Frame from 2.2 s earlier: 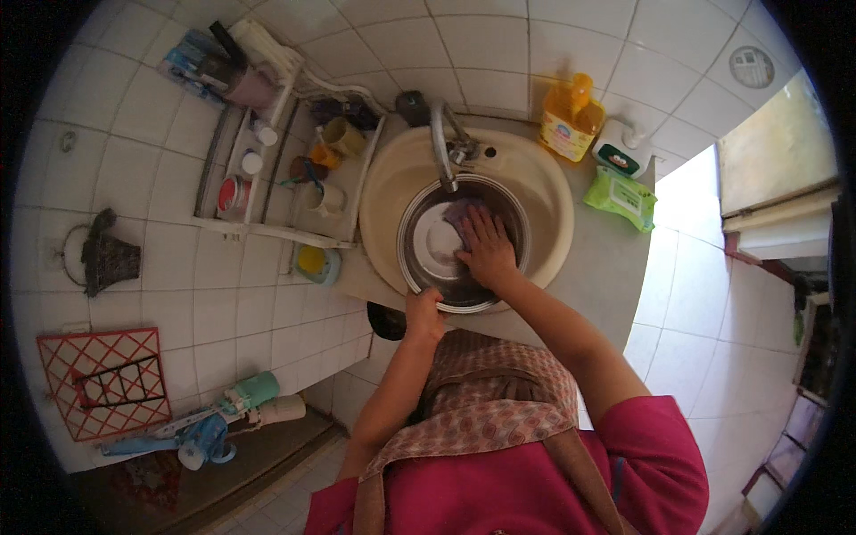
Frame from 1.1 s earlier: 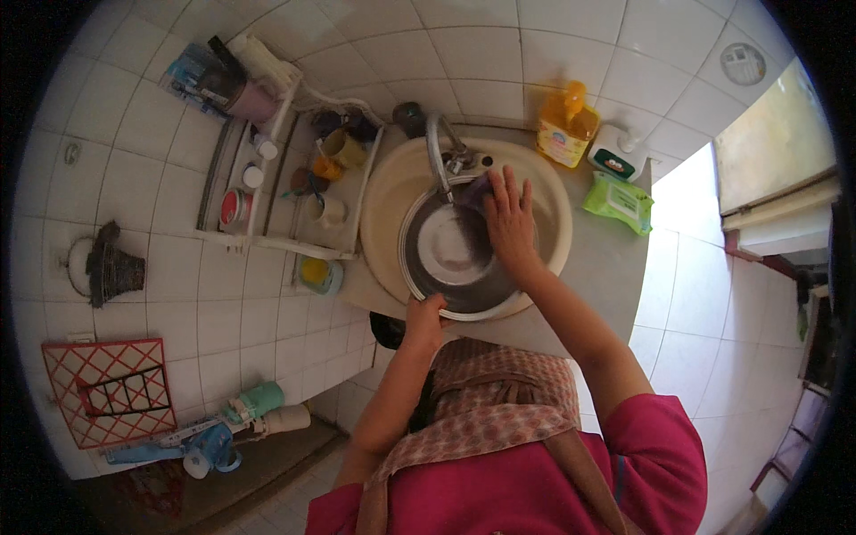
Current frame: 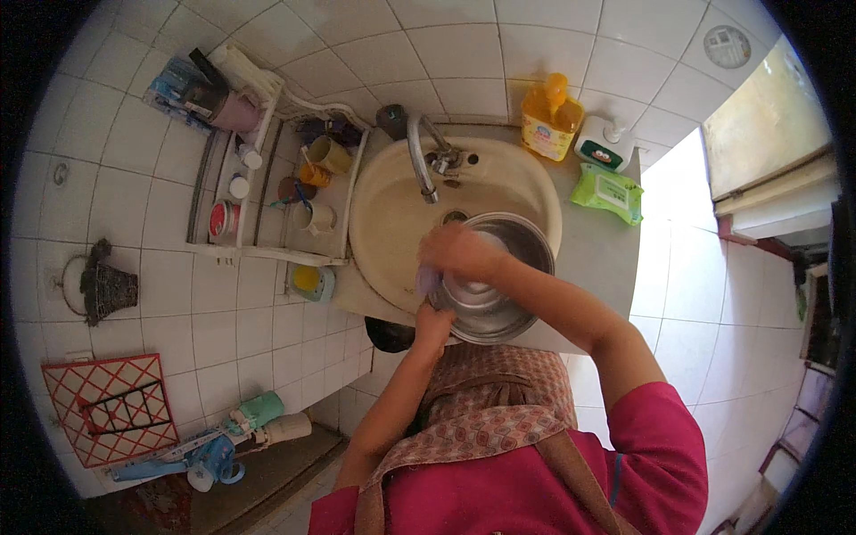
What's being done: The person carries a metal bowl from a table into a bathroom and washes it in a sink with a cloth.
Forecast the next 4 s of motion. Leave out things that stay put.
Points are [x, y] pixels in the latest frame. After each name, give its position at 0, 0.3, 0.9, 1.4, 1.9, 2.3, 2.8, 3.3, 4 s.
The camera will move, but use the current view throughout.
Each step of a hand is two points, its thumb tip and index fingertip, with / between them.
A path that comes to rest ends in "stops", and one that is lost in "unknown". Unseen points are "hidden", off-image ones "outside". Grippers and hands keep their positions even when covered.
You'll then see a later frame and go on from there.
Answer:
stainless steel bowl: [491, 277] [458, 256] [469, 248] [483, 253] [471, 257] [467, 263] [430, 252] [456, 274] [468, 272]
small purple cloth: [428, 277] [511, 215] [527, 222] [488, 191] [470, 218] [464, 217] [453, 254] [432, 260] hidden
left hand: [449, 310]/[439, 296] [424, 301]/[406, 283] [496, 299]/[481, 281] [466, 279]/[460, 275] [452, 284]/[447, 280] [446, 287]/[441, 285] [417, 276]/[418, 276] [433, 287]/[430, 294] [444, 282]/[440, 282]
right hand: [445, 250]/[440, 244] [495, 232]/[503, 221] [516, 221]/[531, 212] [489, 205]/[501, 176] [466, 220]/[470, 203] [460, 220]/[464, 206] [456, 259]/[467, 226] [442, 261]/[433, 233] [463, 235]/[459, 226]

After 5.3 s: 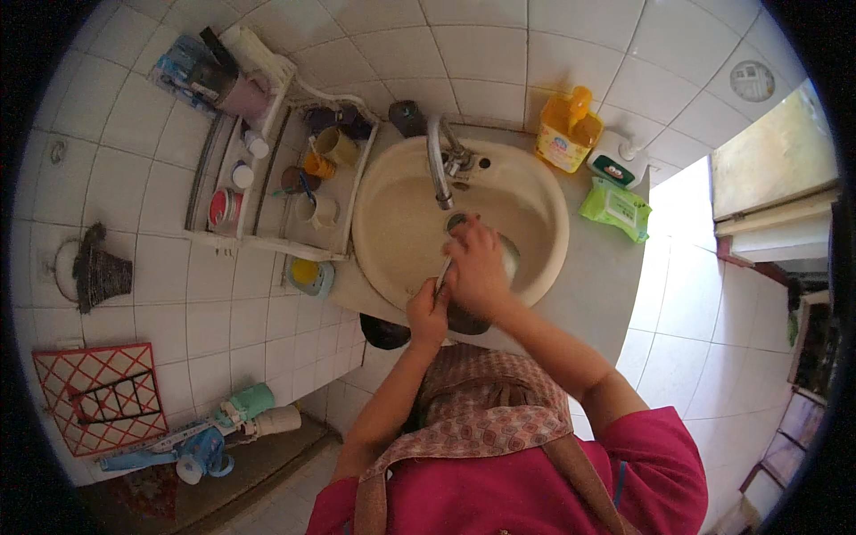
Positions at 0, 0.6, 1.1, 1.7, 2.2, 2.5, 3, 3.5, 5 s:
stainless steel bowl: [481, 281] [459, 289] [469, 287] [445, 279] [421, 263] [463, 281] [478, 285] stops
small purple cloth: hidden hidden [481, 230] [487, 226] [469, 258] [458, 231] [483, 229] hidden [464, 252]
left hand: [449, 288]/[444, 288] [444, 299]/[429, 311] [433, 305]/[421, 316] [390, 291]/[405, 289] [378, 278]/[393, 275] [438, 300]/[429, 309] [445, 314]/[430, 317] [446, 285]/[437, 293] [446, 288]/[437, 294]
right hand: [460, 259]/[454, 244] [468, 253]/[473, 242] [474, 235]/[468, 228] [485, 239]/[477, 221] [467, 269]/[467, 238] [459, 224]/[449, 207] [476, 234]/[462, 232] [462, 251]/[455, 239] [448, 270]/[462, 228]

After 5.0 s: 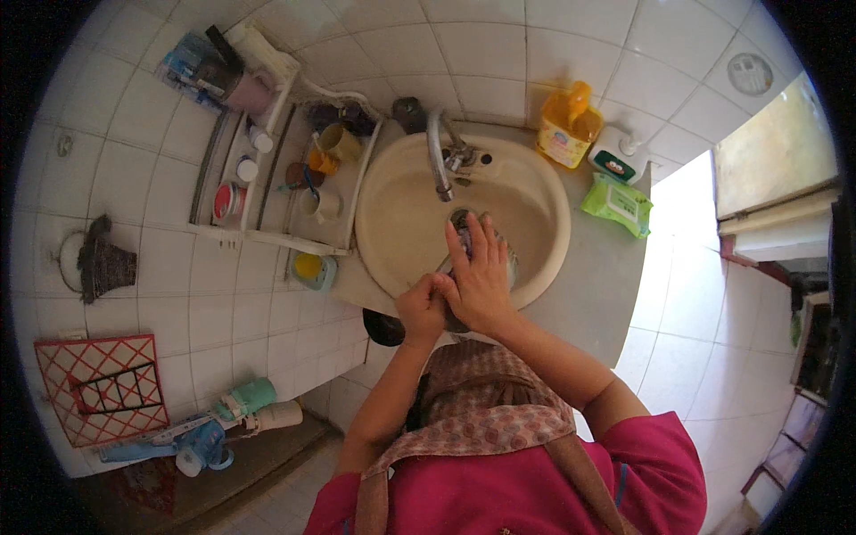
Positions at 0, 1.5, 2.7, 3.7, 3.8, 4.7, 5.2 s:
stainless steel bowl: [477, 274] [470, 245] [479, 255] [479, 257] [479, 263] [447, 240] [452, 249]
left hand: [446, 279]/[437, 285] [448, 239]/[456, 254] [455, 242]/[458, 249] [465, 274]/[463, 266] [465, 274]/[463, 266] [407, 255]/[411, 253] [413, 253]/[419, 253]
right hand: [448, 261]/[462, 220] [444, 166]/[450, 165] [451, 209]/[457, 202] [454, 216]/[462, 202] [454, 221]/[463, 204] [476, 195]/[474, 195] [453, 210]/[448, 191]

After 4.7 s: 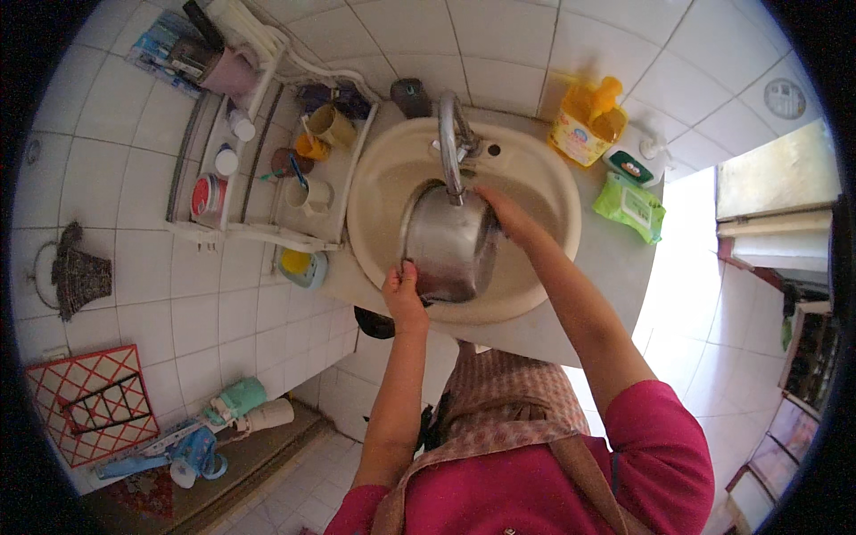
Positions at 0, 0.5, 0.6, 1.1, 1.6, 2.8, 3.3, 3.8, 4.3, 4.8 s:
stainless steel bowl: [448, 243] [453, 251] [454, 247] [441, 236] [442, 236] [484, 248] [460, 230] [458, 226] [486, 238] [483, 240]
small purple cloth: hidden hidden hidden [482, 229] [469, 242] hidden hidden [536, 224] [460, 270] [453, 269]
left hand: [404, 260]/[408, 255] [410, 257]/[416, 254] [407, 259]/[417, 252] [405, 271]/[419, 253] [409, 272]/[423, 253] [451, 261]/[433, 273] [462, 284]/[464, 265] [439, 274]/[440, 269] [463, 285]/[467, 283] [464, 289]/[467, 284]
right hand: [480, 193]/[476, 191] [456, 211]/[450, 189] [475, 204]/[473, 188] [478, 234]/[491, 207] [464, 253]/[480, 221] [514, 197]/[491, 210] [506, 243]/[506, 230] [522, 224]/[531, 208] [463, 281]/[457, 269] [452, 278]/[448, 271]

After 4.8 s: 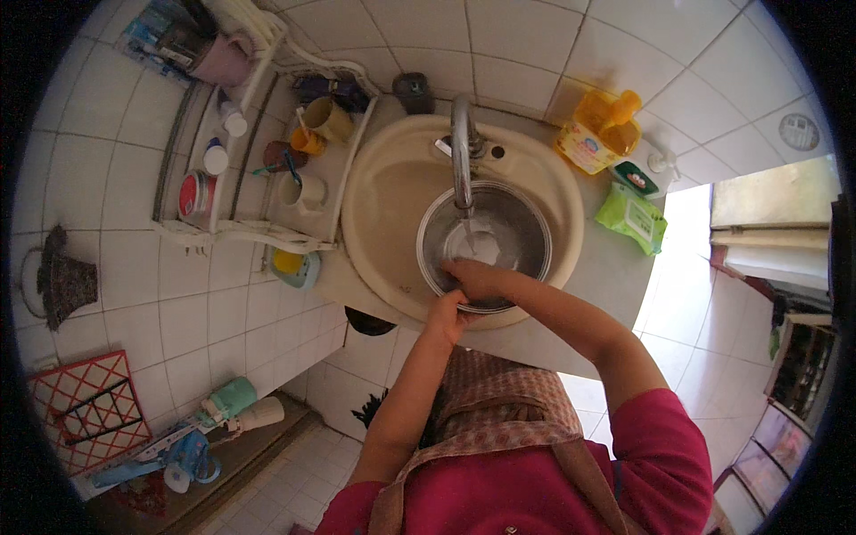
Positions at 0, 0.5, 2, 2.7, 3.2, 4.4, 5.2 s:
stainless steel bowl: [484, 245] [484, 251] [498, 237] [452, 238] [438, 242] [494, 255] [476, 228]
small purple cloth: [451, 272] [460, 282] [556, 256] [456, 241] [476, 241] [515, 223] [457, 255]
left hand: [463, 294]/[466, 289] [461, 294]/[463, 291] [444, 221]/[438, 212] [413, 237]/[406, 251] [400, 257]/[397, 263] [455, 235]/[454, 234] [461, 261]/[457, 243]
right hand: [450, 281]/[446, 273] [463, 293]/[449, 284] [542, 258]/[554, 252] [465, 260]/[453, 233] [486, 263]/[478, 246] [519, 231]/[525, 211] [460, 262]/[462, 236]

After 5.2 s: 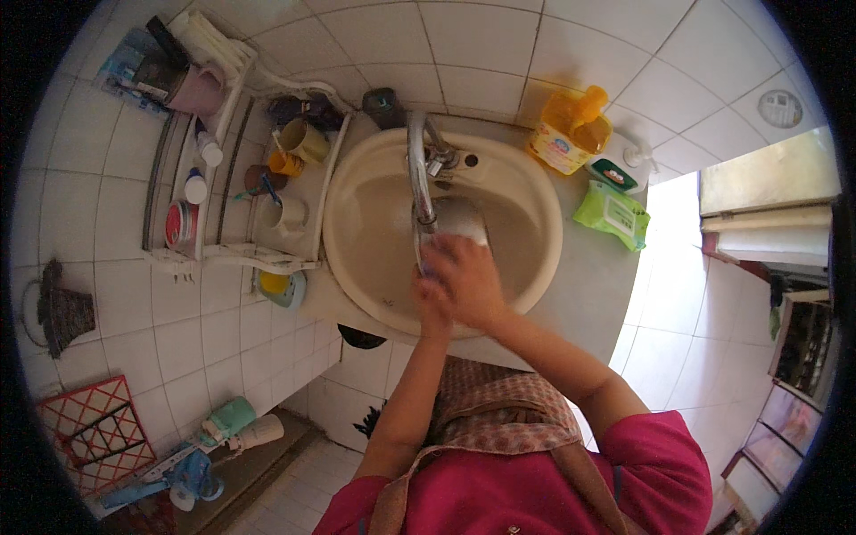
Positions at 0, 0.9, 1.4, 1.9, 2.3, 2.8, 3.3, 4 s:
stainless steel bowl: [452, 238] [432, 265] [429, 245] [457, 240] [466, 256] [481, 266] [461, 269] [437, 294]
small purple cloth: [431, 267] [427, 249] [425, 240] hidden hidden hidden hidden [479, 194]
left hand: [438, 272]/[434, 255] [392, 275]/[398, 269] [399, 261]/[417, 247] [453, 226]/[444, 222] [462, 271]/[457, 262] [490, 285]/[496, 260] [466, 291]/[464, 274] [429, 285]/[414, 289]
right hand: [434, 274]/[435, 248] [421, 231]/[421, 207] [420, 271]/[412, 240] [418, 171]/[406, 148] [424, 174]/[412, 157] [418, 168]/[405, 149] [427, 177]/[418, 162] [478, 174]/[479, 191]

